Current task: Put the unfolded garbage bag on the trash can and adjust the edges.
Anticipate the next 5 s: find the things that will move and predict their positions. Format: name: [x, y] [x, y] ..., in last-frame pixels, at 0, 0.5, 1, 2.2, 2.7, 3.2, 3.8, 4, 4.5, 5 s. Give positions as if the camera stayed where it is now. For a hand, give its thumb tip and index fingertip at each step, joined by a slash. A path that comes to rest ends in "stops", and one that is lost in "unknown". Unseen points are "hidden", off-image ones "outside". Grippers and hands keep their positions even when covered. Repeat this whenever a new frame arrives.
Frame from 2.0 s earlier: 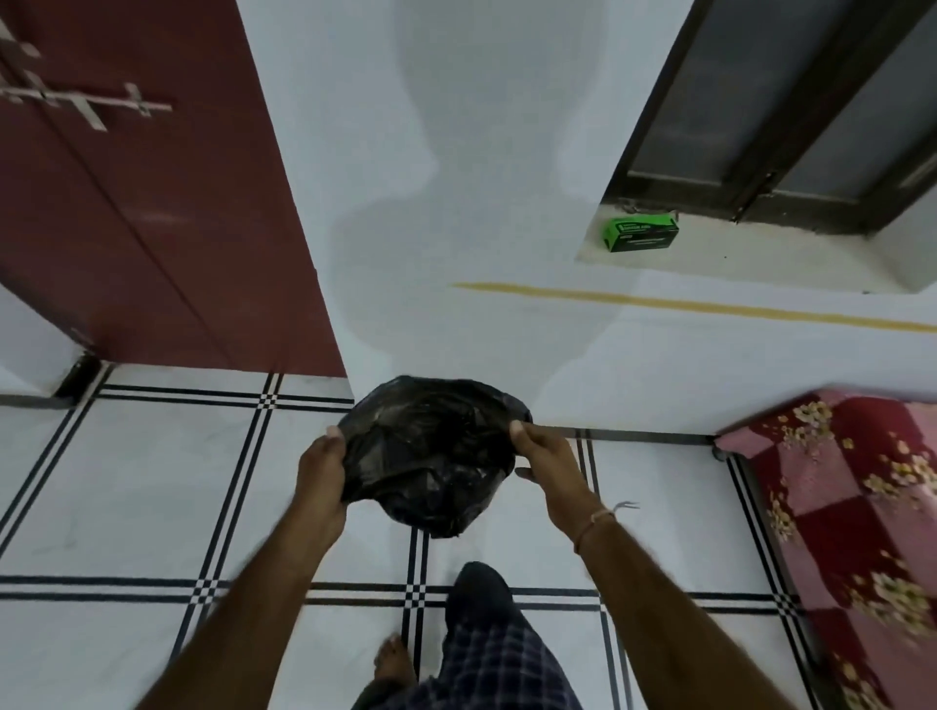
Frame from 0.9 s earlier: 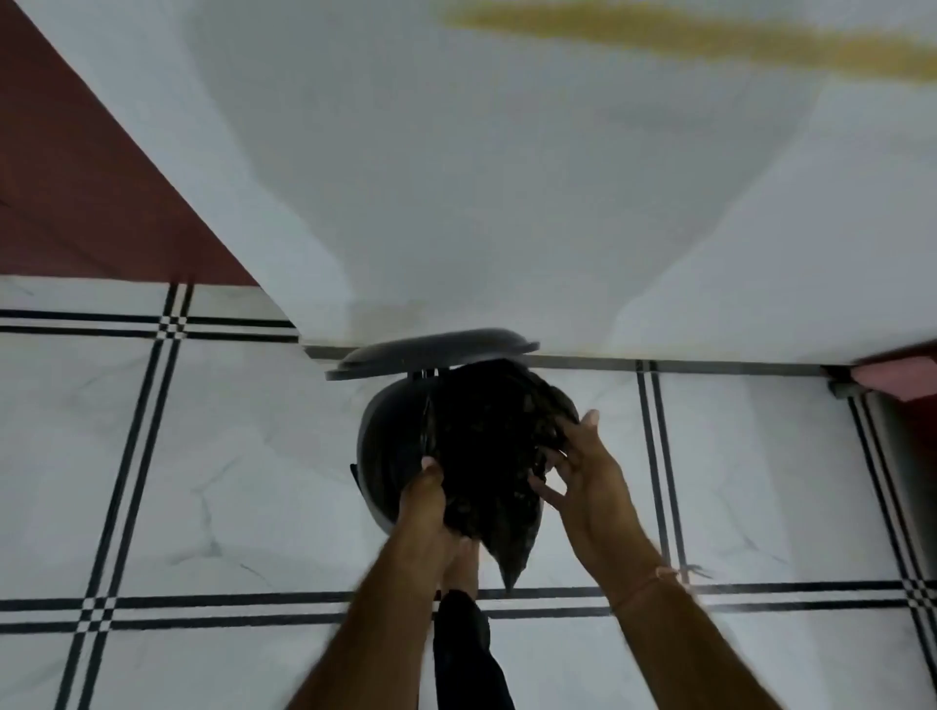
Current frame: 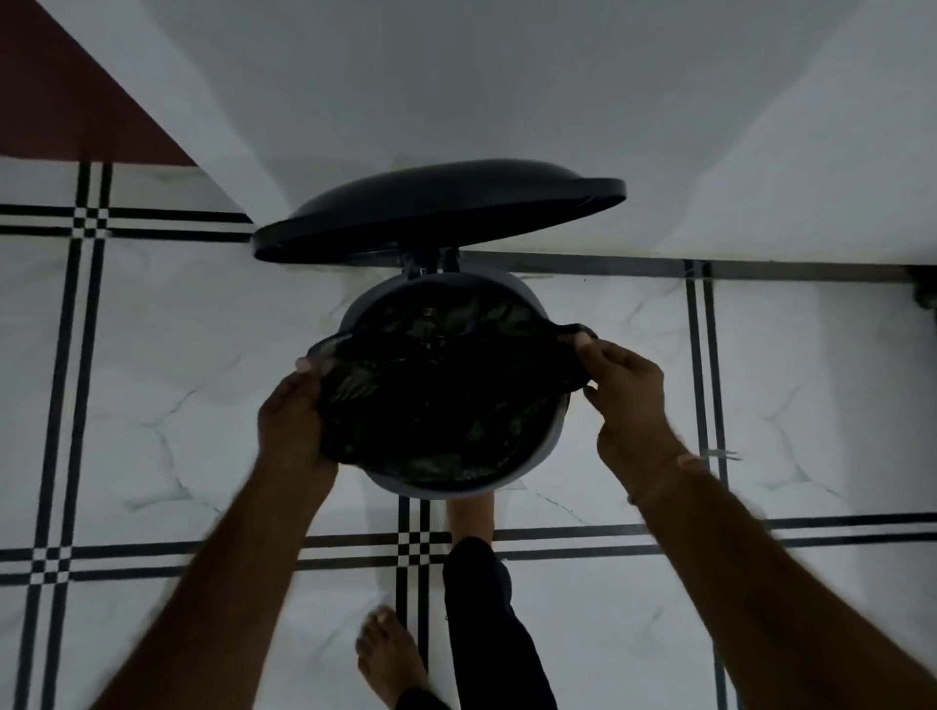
black garbage bag: [444, 384] [444, 382] [445, 384] [450, 349] [450, 368] [457, 374] [451, 386] [451, 374] stops
left hand: [320, 362]/[345, 362] [285, 345]/[327, 344] [259, 345]/[302, 340] [331, 362]/[351, 344] [329, 443]/[344, 436] [357, 465]/[368, 465] [392, 481]/[376, 483] [376, 455]/[372, 459] [367, 453]/[362, 439] [345, 311]/[358, 323]
right hand: [575, 341]/[566, 353] [568, 341]/[557, 331] [605, 338]/[599, 318] [553, 291]/[532, 325] [580, 387]/[570, 378] [590, 408]/[569, 422] [562, 458]/[532, 460] [560, 433]/[539, 431] [600, 396]/[530, 394] [555, 307]/[548, 331]

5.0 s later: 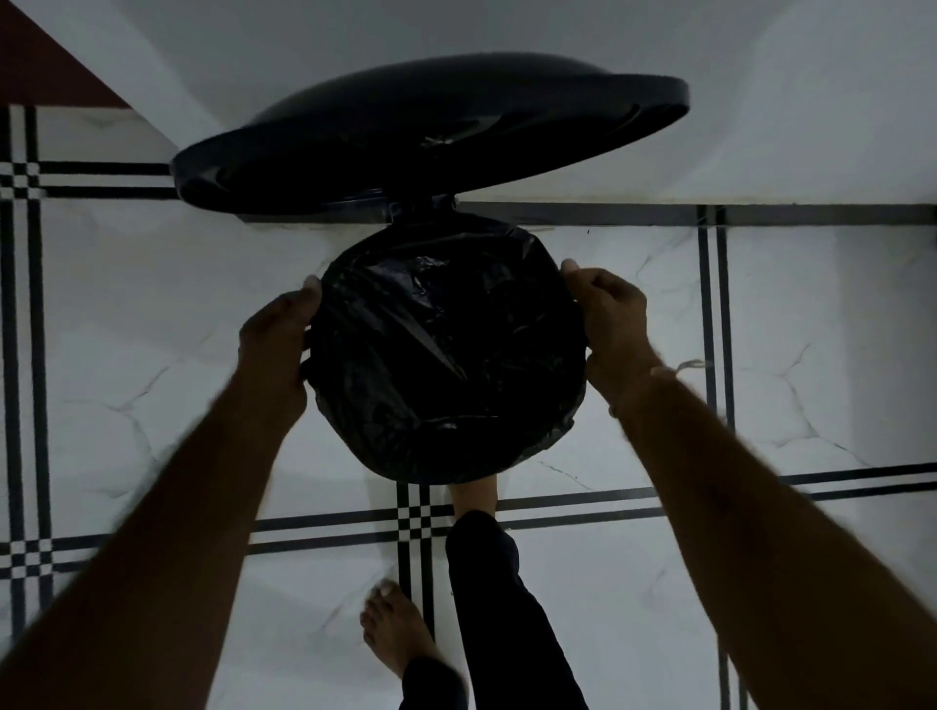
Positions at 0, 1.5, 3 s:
left hand: [320, 278]/[336, 291] [330, 284]/[343, 288] [353, 416]/[379, 409]
right hand: [567, 264]/[557, 292] [561, 299]/[553, 301] [547, 395]/[540, 391]

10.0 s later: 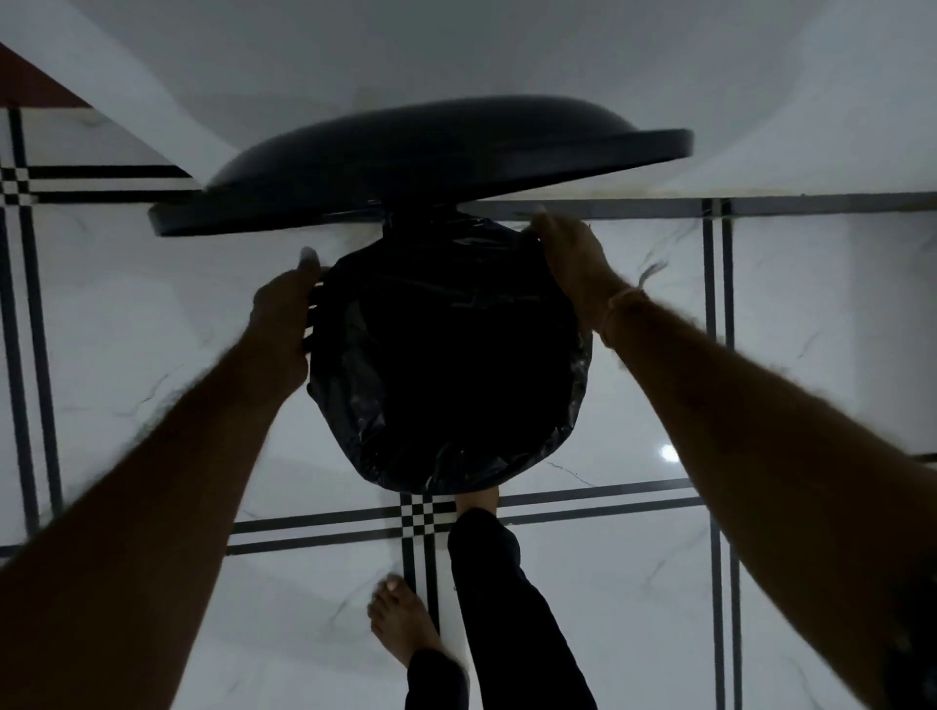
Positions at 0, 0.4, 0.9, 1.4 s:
round black trash can lid: [425, 164] [425, 164] [425, 164] [441, 369]
left hand: [317, 244]/[342, 275] [313, 353]/[327, 369] [204, 324]/[260, 333] [396, 447]/[320, 378]
right hand: [528, 209]/[523, 249] [601, 335]/[570, 362] [693, 260]/[650, 261] [541, 366]/[582, 302]

